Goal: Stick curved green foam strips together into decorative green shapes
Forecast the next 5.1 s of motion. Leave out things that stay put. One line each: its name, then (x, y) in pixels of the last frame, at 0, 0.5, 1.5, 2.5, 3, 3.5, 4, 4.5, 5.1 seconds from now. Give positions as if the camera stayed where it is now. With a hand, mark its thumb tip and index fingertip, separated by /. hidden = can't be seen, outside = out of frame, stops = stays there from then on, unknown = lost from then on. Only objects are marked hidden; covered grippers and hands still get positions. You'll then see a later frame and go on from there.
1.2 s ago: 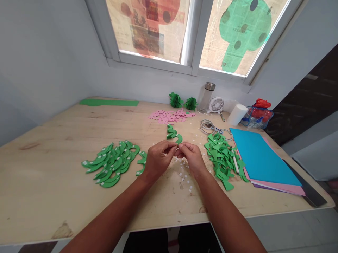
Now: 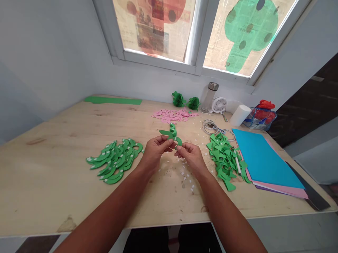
joined curved green foam strips: (173, 137) (175, 138) (173, 138) (175, 141) (174, 142) (173, 144) (179, 141) stops
curved green foam strip with white dots: hidden hidden hidden hidden hidden hidden hidden (101, 169) (98, 159)
left hand: (175, 141)/(172, 141) (177, 142)/(175, 143) (173, 139)/(172, 141) (177, 142)/(174, 147) (174, 139)/(173, 146) (175, 138)/(172, 146) (165, 133)/(166, 137) (110, 166)/(106, 164) (109, 156)/(107, 156)
right hand: (176, 147)/(175, 151) (180, 145)/(180, 150) (173, 149)/(174, 154) (179, 147)/(177, 150) (180, 148)/(177, 152) (178, 150)/(176, 153) (182, 146)/(180, 150) (181, 146)/(179, 150) (183, 144)/(179, 149)

